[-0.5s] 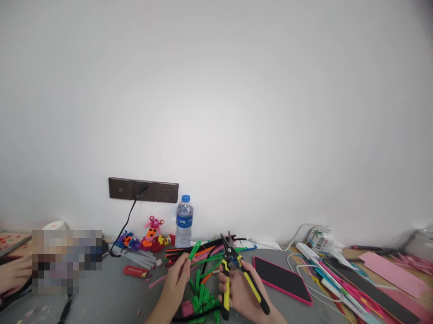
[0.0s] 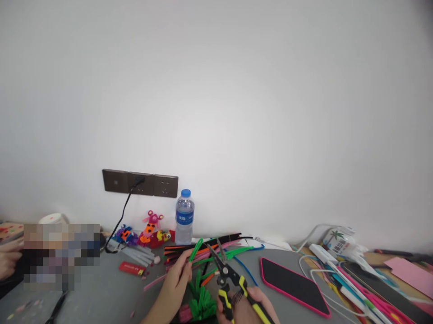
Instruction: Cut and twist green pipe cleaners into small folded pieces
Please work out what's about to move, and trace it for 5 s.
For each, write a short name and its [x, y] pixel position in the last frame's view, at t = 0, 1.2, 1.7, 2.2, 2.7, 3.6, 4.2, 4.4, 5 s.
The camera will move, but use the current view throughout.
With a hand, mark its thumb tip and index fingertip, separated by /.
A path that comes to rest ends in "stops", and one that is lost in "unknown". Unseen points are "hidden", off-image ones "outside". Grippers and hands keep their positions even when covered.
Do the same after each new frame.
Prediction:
yellow and black pliers: [229, 280] [223, 286] [222, 285] [226, 280] [254, 277] [237, 300] [235, 299] [234, 297] [233, 311]
short green pipe cleaner: [195, 251] [202, 264] [205, 264] [200, 256] [198, 256] [192, 259] [185, 256] [185, 258] [198, 276]
long green pipe cleaner: hidden hidden hidden hidden hidden [218, 255] [218, 242] [202, 218] [246, 275]
left hand: [192, 260]/[196, 251] [198, 272]/[205, 263] [199, 274]/[207, 264] [194, 267]/[200, 259] [193, 265]/[201, 260] [190, 268]/[192, 260] [190, 261]/[189, 266] [191, 263]/[190, 269] [201, 282]/[204, 282]
right hand: [245, 286]/[221, 307] [228, 306]/[216, 297] [220, 310]/[215, 310] [232, 291]/[219, 303] [249, 286]/[242, 270] outside/[234, 284] [228, 306]/[232, 287] [229, 296]/[232, 289] [242, 277]/[230, 265]

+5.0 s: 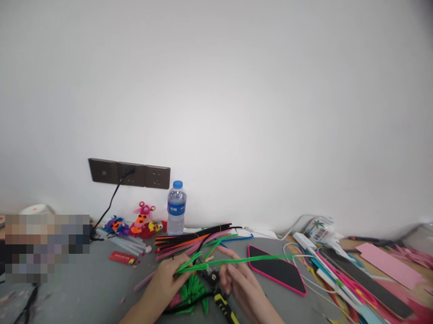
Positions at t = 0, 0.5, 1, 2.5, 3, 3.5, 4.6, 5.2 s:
short green pipe cleaner: [187, 264] [173, 253] [179, 257] [187, 268] [188, 269] [189, 272] [164, 242] [168, 250]
long green pipe cleaner: [233, 261] [227, 250] [226, 246] [225, 248] [225, 249] [222, 247] [234, 222] [213, 226]
left hand: [190, 269]/[194, 269] [186, 250]/[184, 260] [194, 261]/[197, 280] [201, 275]/[197, 299] [201, 279]/[200, 301] [203, 282]/[194, 303] [175, 243]/[181, 245] [187, 254]/[186, 253]
right hand: [229, 263]/[218, 253] [239, 262]/[233, 262] [227, 265]/[226, 263] [222, 268]/[223, 268] [222, 269]/[223, 272] [218, 278]/[213, 272] [253, 236]/[250, 246] [228, 231]/[222, 241]

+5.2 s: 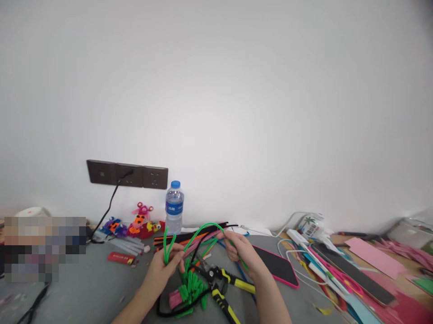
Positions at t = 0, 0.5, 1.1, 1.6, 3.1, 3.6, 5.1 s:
short green pipe cleaner: [167, 248] [173, 250] [175, 247] [169, 245] [177, 255] [179, 255] [173, 249]
long green pipe cleaner: [211, 224] [195, 218] [197, 216] [203, 212] [193, 219] [193, 219] [199, 238]
left hand: [186, 251]/[185, 251] [188, 250]/[188, 261] [187, 251]/[191, 248] [186, 246]/[183, 249] [195, 264]/[201, 264] [196, 263]/[200, 266] [188, 264]/[188, 278]
right hand: [225, 229]/[220, 239] [201, 231]/[200, 241] [202, 230]/[200, 238] [208, 225]/[203, 230] [197, 233]/[190, 234] [196, 233]/[190, 235] [193, 239]/[196, 240]

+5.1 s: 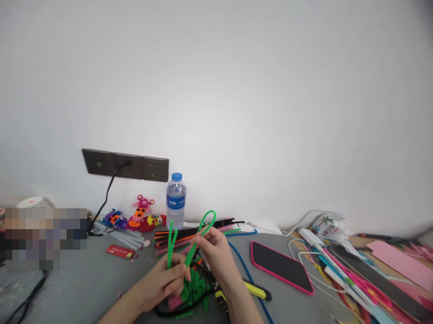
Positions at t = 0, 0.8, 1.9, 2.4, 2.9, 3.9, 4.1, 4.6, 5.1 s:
short green pipe cleaner: [170, 247] [175, 252] [170, 243] [169, 244] [173, 238] [178, 236] [178, 236] [178, 236] [175, 234]
long green pipe cleaner: [200, 236] [204, 251] [201, 235] [200, 240] [192, 252] [193, 242] stops
left hand: [186, 264]/[186, 279] [190, 273]/[188, 289] [187, 250]/[184, 268] [185, 253]/[175, 270] [182, 241]/[184, 262] [184, 244]/[183, 264] [184, 246]/[188, 248] [186, 247]/[188, 249] [184, 244]/[186, 245]
right hand: [193, 237]/[197, 237] [219, 221]/[219, 216] [183, 250]/[182, 253] [203, 228]/[204, 237] [200, 233]/[203, 242] [200, 230]/[204, 238] [200, 231]/[204, 239] [202, 232]/[208, 233] [220, 224]/[221, 223]

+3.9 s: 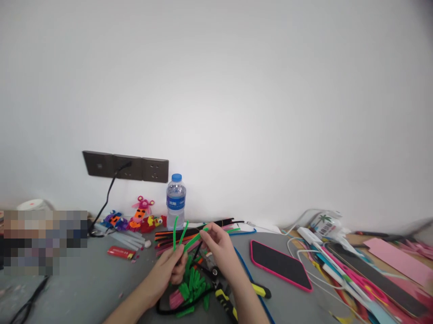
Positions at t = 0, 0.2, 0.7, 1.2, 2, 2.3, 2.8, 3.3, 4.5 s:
yellow and black pliers: [220, 283] [220, 283] [220, 283] [220, 283] [220, 283] [224, 282] [236, 245] [232, 249] [211, 247]
long green pipe cleaner: [193, 241] [194, 242] [193, 243] [192, 240] [192, 242] [192, 241] [191, 239] [191, 237] [184, 234]
left hand: [185, 244]/[183, 263] [184, 246]/[188, 248] [186, 247]/[189, 249] [184, 244]/[186, 245] [188, 248]/[188, 245] [187, 247]/[188, 243] [186, 245]/[187, 243] [185, 244]/[186, 242] [183, 244]/[182, 246]
right hand: [200, 230]/[204, 237] [200, 230]/[204, 239] [202, 231]/[207, 233] [220, 223]/[220, 222] [216, 282]/[214, 264] [218, 284]/[215, 267] [228, 225]/[231, 228] [218, 228]/[215, 218] [204, 256]/[201, 243]

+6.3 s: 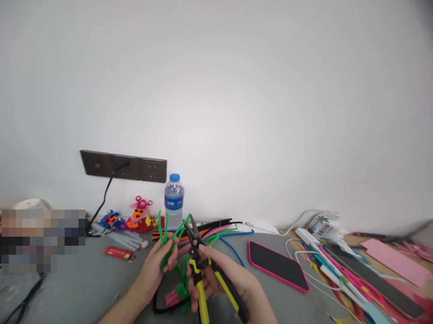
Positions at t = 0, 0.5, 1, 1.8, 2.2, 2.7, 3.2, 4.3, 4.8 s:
yellow and black pliers: [199, 255] [201, 248] [203, 248] [200, 250] [196, 250] [207, 239] [214, 250] [225, 268] [225, 268]
short green pipe cleaner: [163, 232] [165, 234] [167, 236] [162, 235] [161, 234] [161, 234] [159, 235] [165, 251] [157, 248]
long green pipe cleaner: [177, 235] [179, 236] [181, 236] [177, 234] [176, 232] [178, 229] [175, 228] [174, 240] [164, 245]
left hand: [175, 239]/[179, 243] [177, 240]/[180, 246] [179, 245]/[180, 254] [176, 241]/[176, 249] [175, 241]/[175, 249] [175, 241]/[178, 244] [176, 241]/[179, 230] [185, 253]/[183, 246] [173, 244]/[166, 266]
right hand: [200, 244]/[188, 280] [205, 238]/[189, 270] [207, 240]/[191, 263] [192, 251]/[192, 264] [185, 247]/[188, 260] [204, 231]/[195, 247] unknown

